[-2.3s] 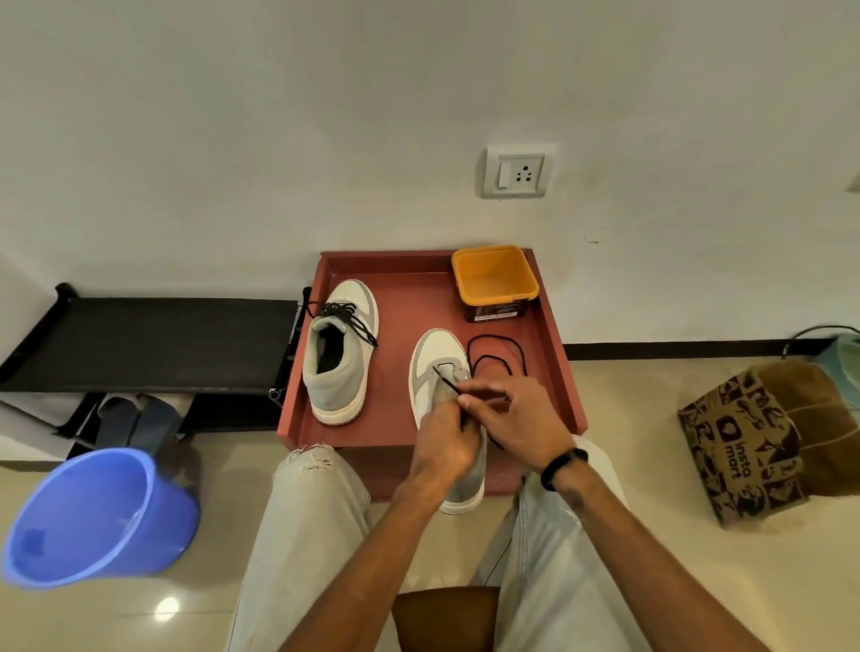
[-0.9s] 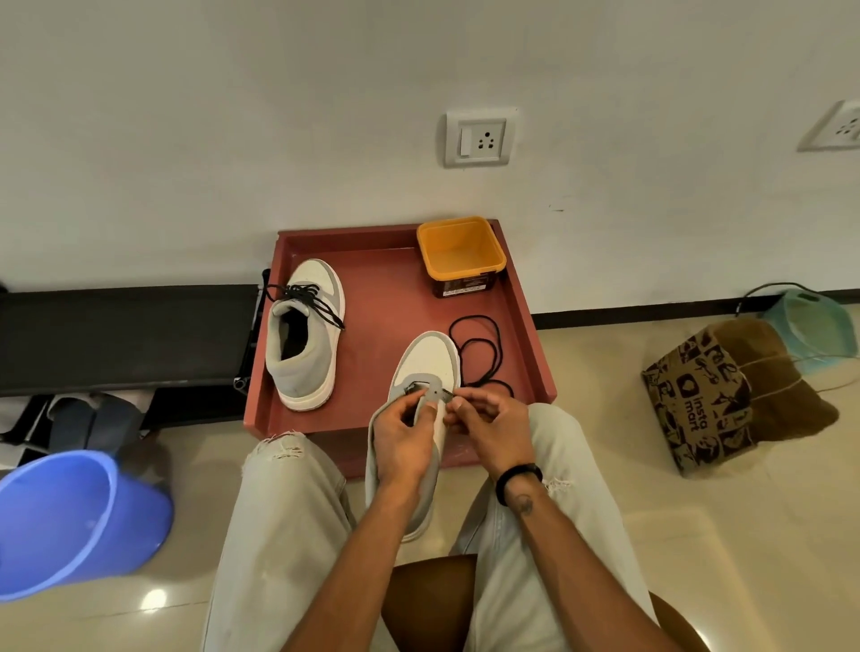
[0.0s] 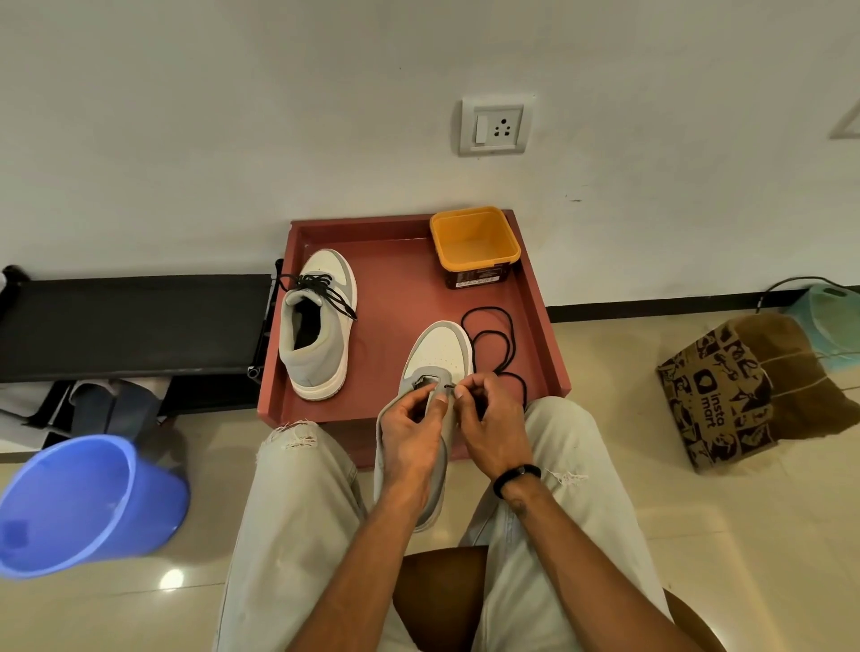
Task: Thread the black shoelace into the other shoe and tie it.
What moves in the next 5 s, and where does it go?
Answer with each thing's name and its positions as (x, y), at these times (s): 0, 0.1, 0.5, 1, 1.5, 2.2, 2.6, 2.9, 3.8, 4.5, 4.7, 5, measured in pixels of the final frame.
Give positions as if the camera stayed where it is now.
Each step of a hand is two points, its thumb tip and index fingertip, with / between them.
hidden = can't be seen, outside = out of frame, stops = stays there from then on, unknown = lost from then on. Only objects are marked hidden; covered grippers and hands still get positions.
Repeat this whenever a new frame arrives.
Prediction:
grey and white sneaker: (423, 419) (423, 421) (425, 419) (427, 416) (423, 415) (410, 427) (413, 403) (407, 400) stops
black shoelace: (494, 347) (495, 346) (496, 345) (494, 346) (493, 346) (483, 343) (483, 337) (481, 339) (481, 328) (479, 338) stops
left hand: (443, 392)/(439, 381) (444, 392)/(440, 382) (450, 395)/(450, 382) (445, 405)/(450, 394) (439, 408)/(441, 399) (289, 366)/(295, 362) (381, 354)/(385, 356) (406, 364)/(411, 358) (403, 382)/(397, 363) (387, 377)/(393, 357) (387, 379)/(393, 357) (381, 358)/(394, 361)
right hand: (461, 389)/(459, 388) (460, 391)/(459, 391) (463, 392)/(462, 396) (458, 399)/(452, 394) (447, 408)/(435, 390) (428, 405)/(424, 383) (413, 361)/(407, 331) (417, 369)/(408, 344) (422, 357)/(421, 351) (412, 364)/(407, 370) (407, 367)/(403, 370) (405, 366)/(396, 371)

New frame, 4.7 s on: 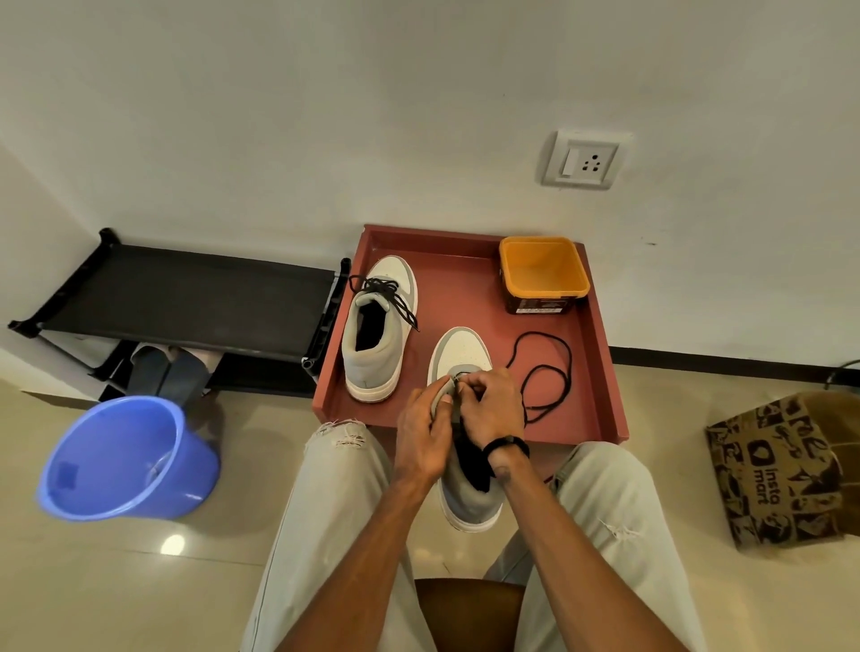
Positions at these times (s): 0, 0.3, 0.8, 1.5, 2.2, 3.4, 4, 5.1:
grey and white sneaker: (464, 425) (466, 427) (465, 428) (465, 425) (468, 424) (496, 410) (496, 410) (483, 390)
black shoelace: (542, 368) (543, 368) (541, 368) (540, 364) (539, 365) (462, 317) (485, 298) (479, 321)
left hand: (446, 395)/(452, 374) (441, 373)/(452, 378) (339, 343)/(349, 343) (373, 324)/(372, 324) (456, 370)/(459, 368) (373, 75)/(381, 81) outside (452, 345)/(458, 337)
right hand: (462, 386)/(458, 388) (460, 384)/(451, 388) (459, 393)/(453, 383) (456, 418)/(471, 379) (472, 382)/(481, 352) (539, 220)/(531, 222) outside (486, 349)/(474, 331)

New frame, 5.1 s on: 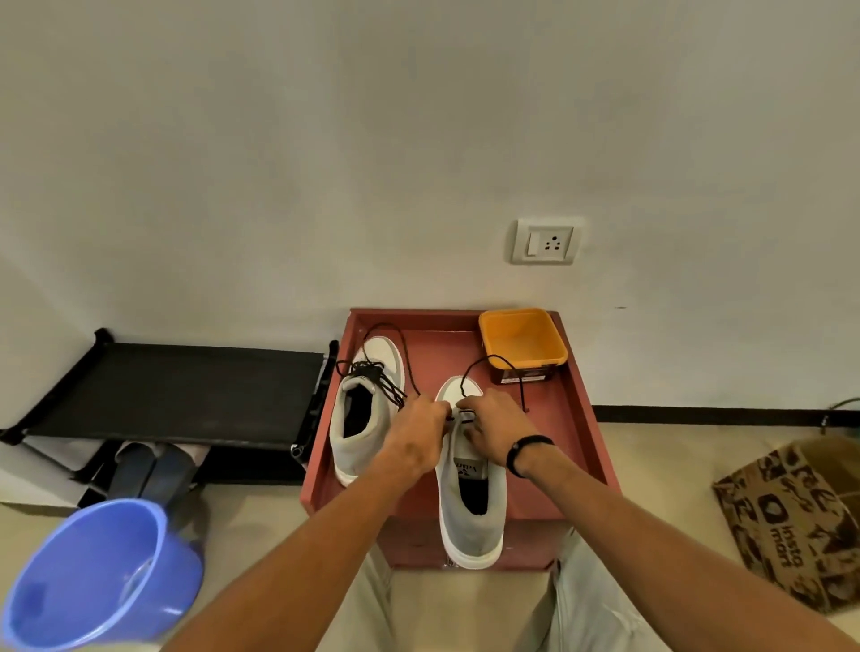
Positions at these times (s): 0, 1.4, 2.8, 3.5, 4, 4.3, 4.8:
grey and white sneaker: (470, 470) (466, 425) (466, 425) (460, 468) (461, 464) (462, 465) (455, 488)
black shoelace: (464, 397) (462, 282) (440, 338) (427, 413) (431, 411) (443, 415) (458, 448)
left hand: (439, 423)/(445, 414) outside (420, 134)/(395, 121) (441, 419)/(439, 425) (424, 413)/(423, 417) (471, 441)/(453, 419) (453, 448)/(440, 436)
right hand: (472, 424)/(460, 407) (517, 76)/(516, 95) (449, 218)/(456, 212) (467, 421)/(466, 416) (473, 417)/(468, 417) (516, 392)/(513, 387) (538, 339)/(539, 334)

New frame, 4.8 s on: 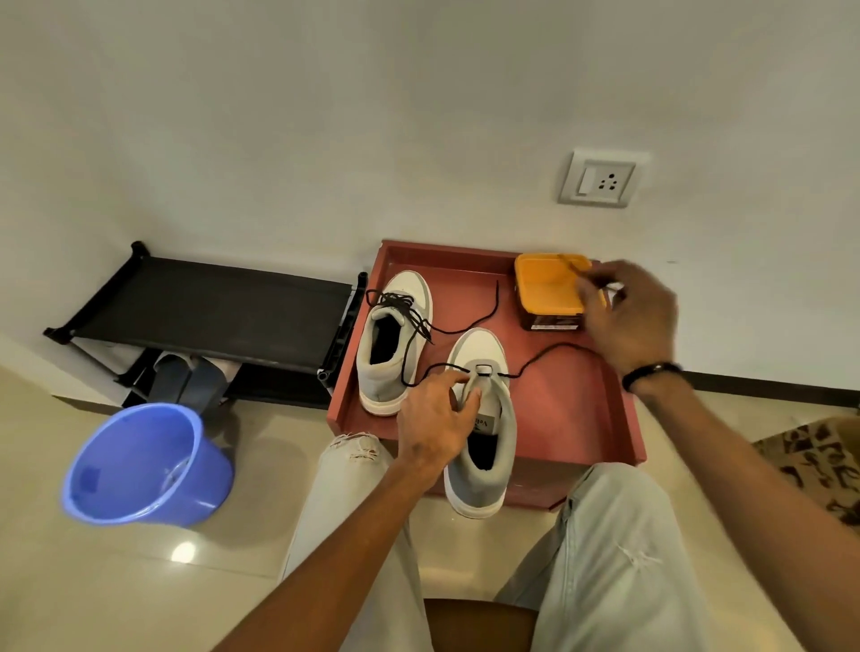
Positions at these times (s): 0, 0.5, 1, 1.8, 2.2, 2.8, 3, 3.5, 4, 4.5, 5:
black shoelace: (504, 374) (491, 346) (491, 346) (491, 346) (494, 349) (517, 347) (518, 348) (517, 345) (512, 346) (518, 342) (508, 338)
left hand: (481, 385)/(468, 372) (462, 396)/(459, 369) (374, 330)/(362, 317) (375, 323)/(360, 324) (491, 374)/(464, 367) (466, 360)/(467, 355) (471, 362)/(469, 359) (471, 362)/(468, 360) (463, 364)/(462, 366) (459, 373)/(467, 371) (450, 351)/(470, 363)
right hand: (586, 280)/(587, 276) (502, 384)/(505, 376) (413, 330)/(441, 306) (405, 328)/(421, 334) (526, 333)/(533, 326) (483, 367)/(480, 364) (480, 371)/(478, 366) (479, 368)/(478, 366) (475, 369)/(473, 371) (484, 366)/(482, 368) (473, 362)/(468, 367)

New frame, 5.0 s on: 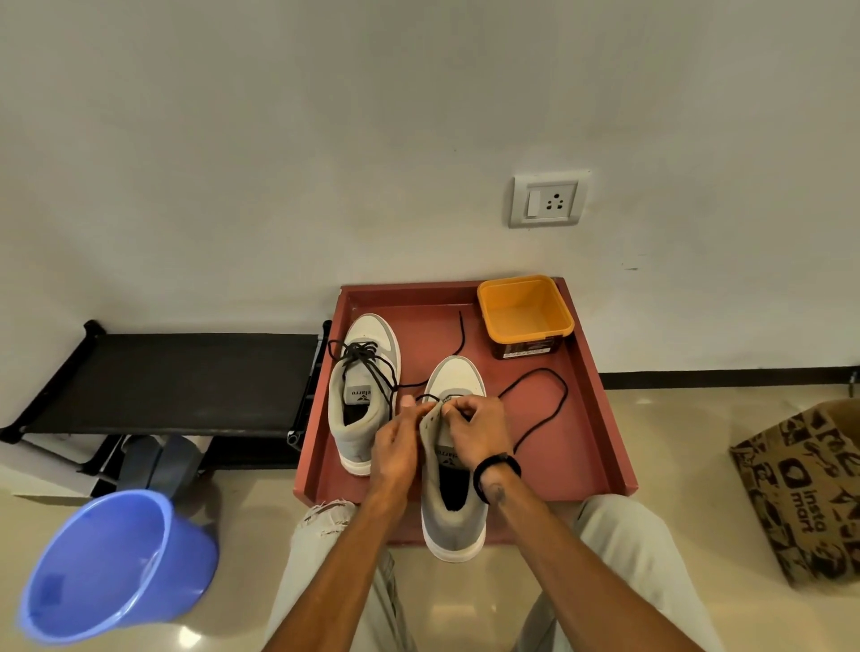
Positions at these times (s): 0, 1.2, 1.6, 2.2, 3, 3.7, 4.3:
grey and white sneaker: (454, 457) (458, 456) (460, 457) (474, 461) (482, 473) stops
black shoelace: (451, 399) (437, 404) (454, 406) (463, 409) (441, 424) (467, 418) (460, 418)
left hand: (415, 400)/(438, 409) (429, 406)/(427, 397) (435, 408)/(433, 403) (434, 427)/(443, 404) (380, 453)/(376, 451) (458, 424)/(462, 421) (447, 388)/(446, 436)
right hand: (443, 406)/(439, 412) (463, 440)/(463, 409) (475, 428)/(502, 425) (494, 437)/(509, 406) (507, 450)/(523, 429) (506, 451)/(508, 431) (505, 452)/(508, 432)

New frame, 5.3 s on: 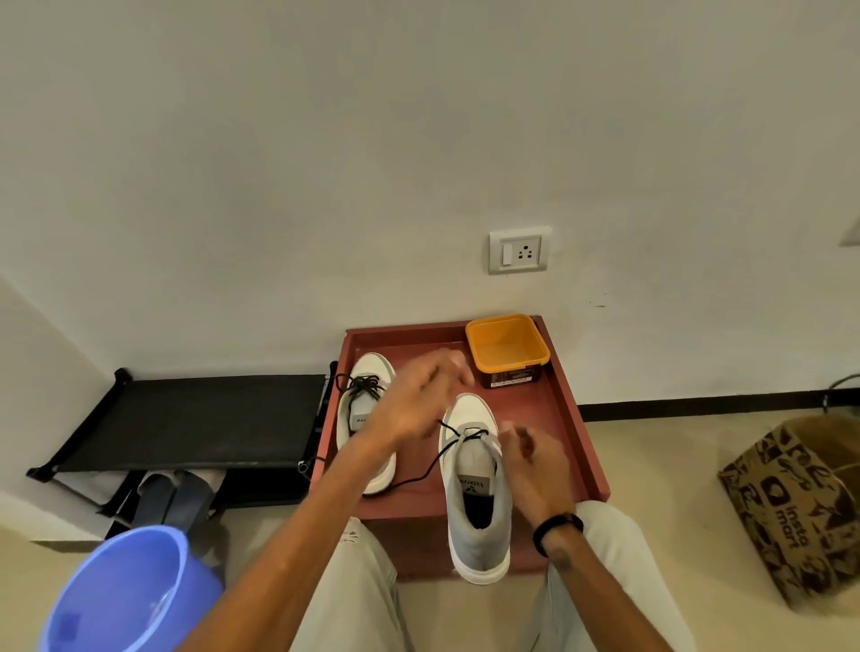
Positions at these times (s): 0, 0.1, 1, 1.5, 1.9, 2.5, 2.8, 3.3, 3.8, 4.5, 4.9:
black shoelace: (447, 441) (482, 437) (436, 468) (465, 434) (483, 430) (483, 429) (478, 442) (476, 435) (460, 439) (473, 437) (479, 438)
left hand: (460, 354)/(469, 384) (481, 425)/(478, 456) (458, 408)/(464, 407) (457, 430)/(474, 422) (487, 438)/(486, 430) (482, 433)/(489, 434) (484, 448)/(487, 432) (458, 456)/(444, 433) (457, 473)/(445, 474) (451, 481)/(444, 476) (449, 482)/(442, 476)
right hand: (504, 422)/(498, 436) (515, 417)/(482, 439) (440, 505)/(436, 513) (482, 448)/(489, 436) (503, 438)/(489, 432) (506, 428)/(490, 434) (495, 435)/(490, 439) (556, 419)/(547, 417) (513, 455)/(515, 469) (537, 395)/(537, 402) (510, 441)/(503, 443)

